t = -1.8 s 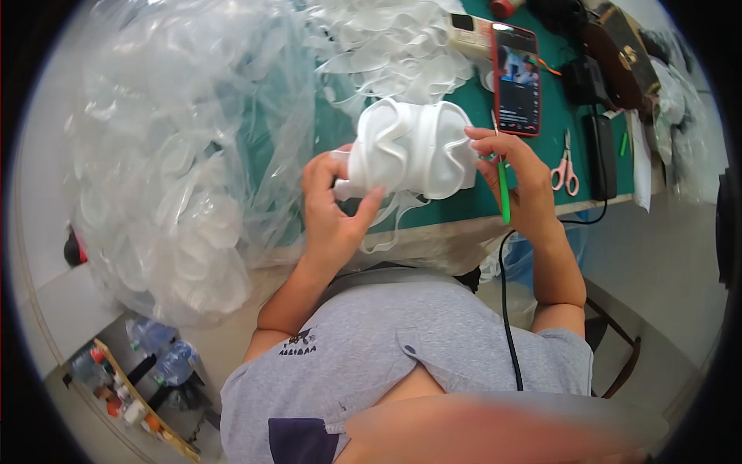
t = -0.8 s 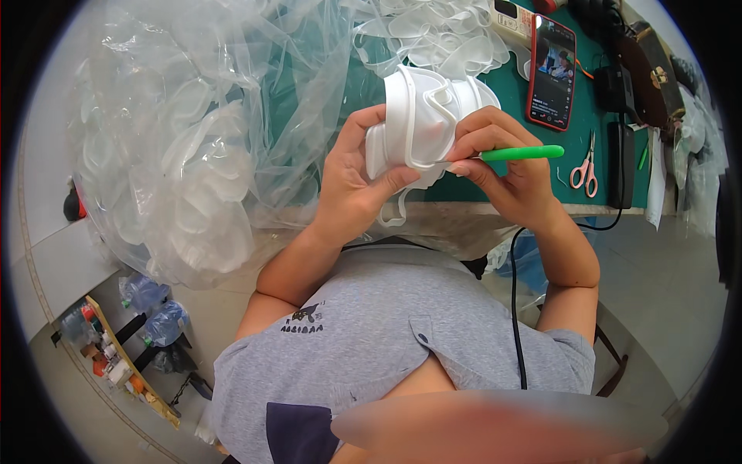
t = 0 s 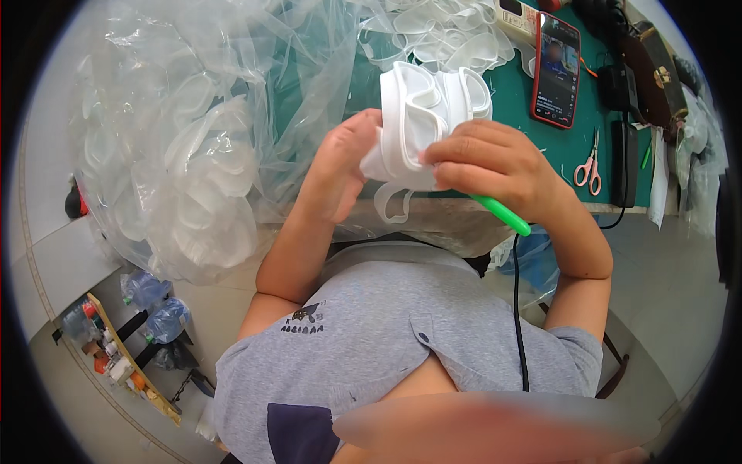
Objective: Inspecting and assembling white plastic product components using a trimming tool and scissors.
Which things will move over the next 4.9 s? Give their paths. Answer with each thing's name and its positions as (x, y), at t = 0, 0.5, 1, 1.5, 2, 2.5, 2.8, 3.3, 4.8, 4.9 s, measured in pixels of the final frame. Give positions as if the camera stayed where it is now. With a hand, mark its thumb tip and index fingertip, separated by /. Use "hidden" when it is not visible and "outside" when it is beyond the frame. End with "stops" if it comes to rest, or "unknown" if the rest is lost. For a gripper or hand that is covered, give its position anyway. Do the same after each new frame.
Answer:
white molded plastic mask component: (427, 122) (443, 135) (448, 134) (449, 129) (448, 142) (456, 143) (443, 150) (436, 113) (422, 155) (423, 155)
green-handled trimming knife: (489, 205) (522, 194) (508, 211) (559, 140) (483, 186) (524, 175) (485, 192) (633, 156) (520, 196) (520, 197)
left hand: (376, 128)/(397, 112) (427, 155)/(442, 141) (440, 155)/(447, 139) (427, 181)/(435, 145) (432, 152)/(453, 149) (369, 124)/(451, 151) (419, 132)/(445, 146) (346, 131)/(372, 106) (422, 177)/(428, 137) (422, 176)/(427, 137)
right hand: (450, 188)/(448, 173) (475, 172)/(481, 157) (470, 177)/(477, 168) (519, 124)/(518, 116) (463, 160)/(463, 136) (491, 131)/(489, 124) (463, 167)/(461, 151) (628, 121)/(623, 110) (462, 184)/(462, 173) (460, 185)/(462, 173)

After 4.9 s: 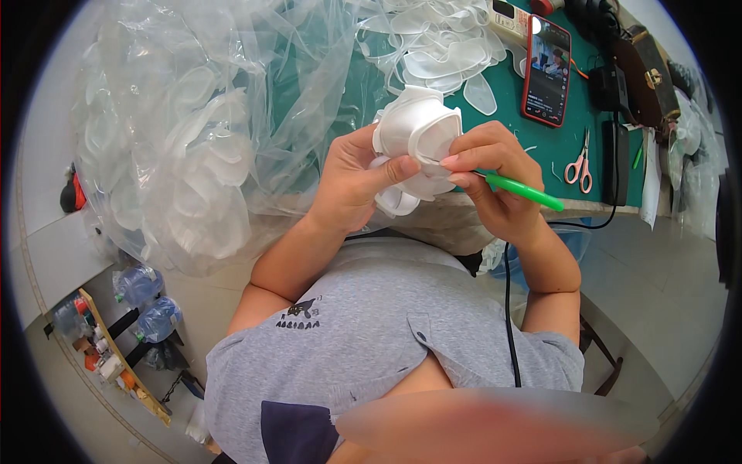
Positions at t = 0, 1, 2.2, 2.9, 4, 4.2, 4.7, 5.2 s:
white molded plastic mask component: (415, 145) (435, 170) (408, 171) (407, 158) (414, 167) (414, 165) (411, 166) (405, 157)
green-handled trimming knife: (510, 186) (553, 127) (472, 170) (480, 162) (494, 169) (491, 173) (502, 175) (590, 184)
left hand: (414, 165)/(420, 130) (409, 150)/(443, 148) (389, 121)/(426, 128) (409, 136)/(414, 119) (419, 173)/(414, 151) (411, 137)/(419, 131) (399, 118)/(418, 116) (381, 111)/(398, 107)
right hand: (451, 174)/(453, 161) (532, 133)/(502, 115) (438, 139)/(443, 130) (431, 146)/(462, 143) (458, 135)/(483, 142) (450, 145)/(480, 149) (447, 140)/(477, 150) (577, 122)/(560, 111)

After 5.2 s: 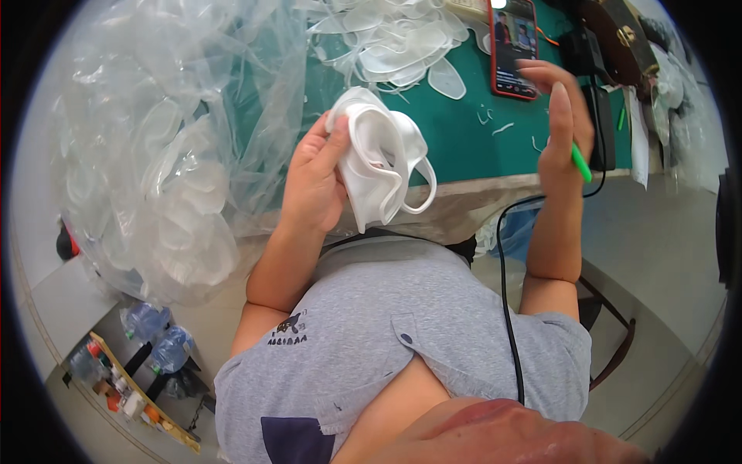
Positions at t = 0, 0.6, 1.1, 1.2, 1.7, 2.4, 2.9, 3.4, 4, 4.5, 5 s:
white molded plastic mask component: (378, 157) (386, 150) (382, 149) (381, 148) (380, 146) (381, 145) (382, 144) (380, 145) (382, 144) (383, 144) (388, 144)
green-handled trimming knife: (577, 159) (569, 161) (492, 220) (492, 222) (485, 223) (484, 224) (483, 224) (482, 226) (483, 225) (478, 222) (494, 131)
small pink-handled scissors: (566, 141) (566, 141) (445, 193) (444, 196) (439, 197) (439, 197) (438, 196) (437, 198) (438, 197) (434, 193) (467, 140)
left hand: (346, 113)/(365, 106) (385, 155)/(370, 110) (391, 152)/(367, 113) (391, 151)/(368, 114) (390, 148)/(364, 114) (391, 148)/(365, 114) (391, 148)/(365, 115) (388, 147)/(362, 114) (390, 146)/(364, 113) (394, 148)/(368, 116) (396, 146)/(370, 114)
right hand: (555, 94)/(536, 85) (563, 154)/(570, 145) (458, 213)/(448, 185) (456, 218)/(448, 189) (445, 220)/(437, 192) (441, 220)/(435, 193) (441, 220)/(435, 193) (442, 221)/(436, 192) (438, 223)/(435, 193) (433, 217)/(430, 187) (440, 166)/(447, 120)

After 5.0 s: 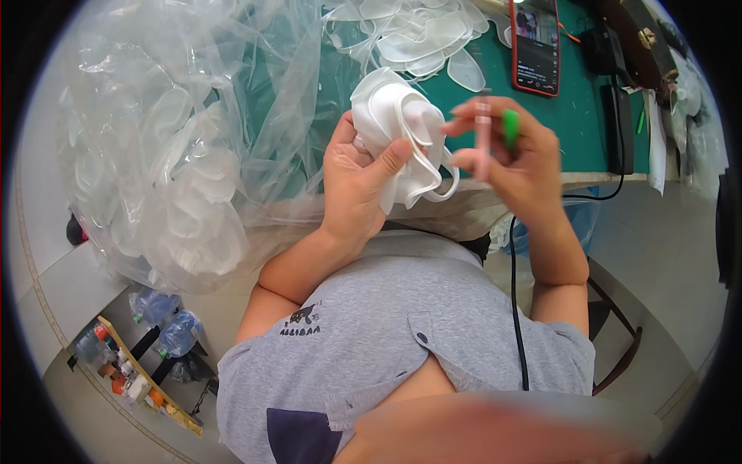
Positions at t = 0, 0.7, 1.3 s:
green-handled trimming knife: (510, 125) (567, 114) (597, 110)
small pink-handled scissors: (482, 133) outside (579, 127)
left hand: (410, 138)/(383, 105) (366, 136)/(371, 106) (371, 160)/(387, 102)
right hand: (454, 159)/(462, 113) outside (574, 107)/(572, 98)

